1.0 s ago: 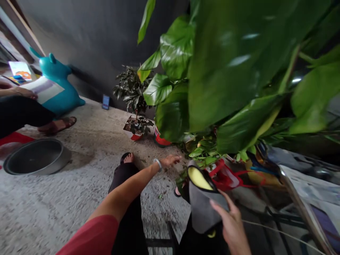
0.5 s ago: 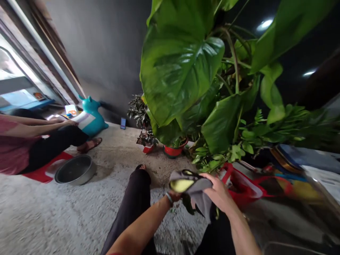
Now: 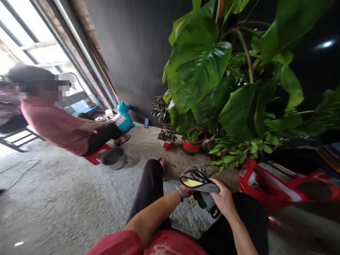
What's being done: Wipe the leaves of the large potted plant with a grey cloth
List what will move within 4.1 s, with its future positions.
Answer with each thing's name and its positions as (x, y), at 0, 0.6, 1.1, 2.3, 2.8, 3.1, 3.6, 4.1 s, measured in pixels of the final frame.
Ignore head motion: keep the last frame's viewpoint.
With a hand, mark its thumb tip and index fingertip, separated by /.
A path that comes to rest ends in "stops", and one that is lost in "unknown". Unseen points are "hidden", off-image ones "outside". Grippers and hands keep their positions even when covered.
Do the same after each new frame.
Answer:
grey cloth with yellow lining: (200, 187) (223, 190) (225, 189) (215, 175) (209, 184) (204, 183) (192, 115) (202, 114)
left hand: (207, 185)/(205, 182) (206, 187)/(205, 181) (207, 187)/(208, 182) (198, 173)/(198, 173) (196, 171)/(195, 172) (190, 168)/(189, 165) (176, 131)/(182, 129) (175, 136)/(186, 133)
right hand: (211, 186)/(211, 177) (229, 196)/(230, 191) (232, 197)/(232, 192) (226, 176)/(229, 164) (220, 183)/(218, 171) (207, 178)/(208, 173) (195, 128)/(199, 118) (205, 128)/(211, 115)

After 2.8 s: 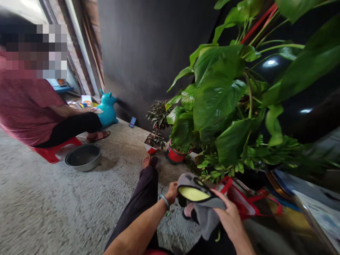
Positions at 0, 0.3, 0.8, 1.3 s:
grey cloth with yellow lining: (201, 202) (195, 200) (200, 134) (210, 135)
left hand: (185, 185)/(184, 187) (179, 182)/(178, 178) (176, 144)/(181, 141) (175, 149)/(186, 148)
right hand: (213, 203)/(209, 189) (199, 196)/(199, 190) (203, 147)/(206, 138) (214, 150)/(218, 138)

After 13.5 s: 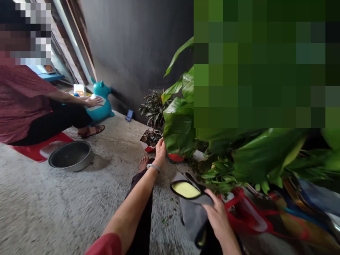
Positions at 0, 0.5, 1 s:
grey cloth with yellow lining: (192, 205) (185, 192) (182, 195)
right hand: (213, 202)/(209, 192) (197, 185)/(197, 180) (191, 187)/(193, 184)

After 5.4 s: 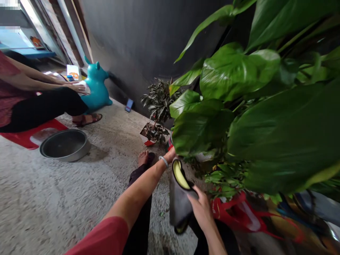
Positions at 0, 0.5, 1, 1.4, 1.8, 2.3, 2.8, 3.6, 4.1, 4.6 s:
grey cloth with yellow lining: hidden (181, 177) (189, 208) (208, 211) (226, 251) outside (322, 244) (282, 206) (282, 221) (273, 187)

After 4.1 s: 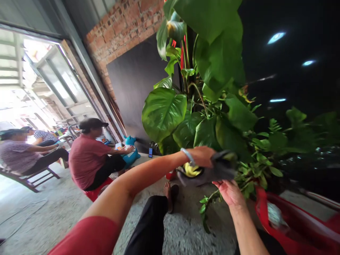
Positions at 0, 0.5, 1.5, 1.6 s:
grey cloth with yellow lining: (210, 169) (206, 154) (190, 141) (178, 178)
left hand: (212, 165)/(214, 162) (200, 166)/(201, 162) (185, 146)/(185, 141) (179, 178)/(180, 173)
right hand: (221, 176)/(222, 176) (222, 176)/(226, 176) (227, 176)/(230, 175) (227, 176)/(231, 176)

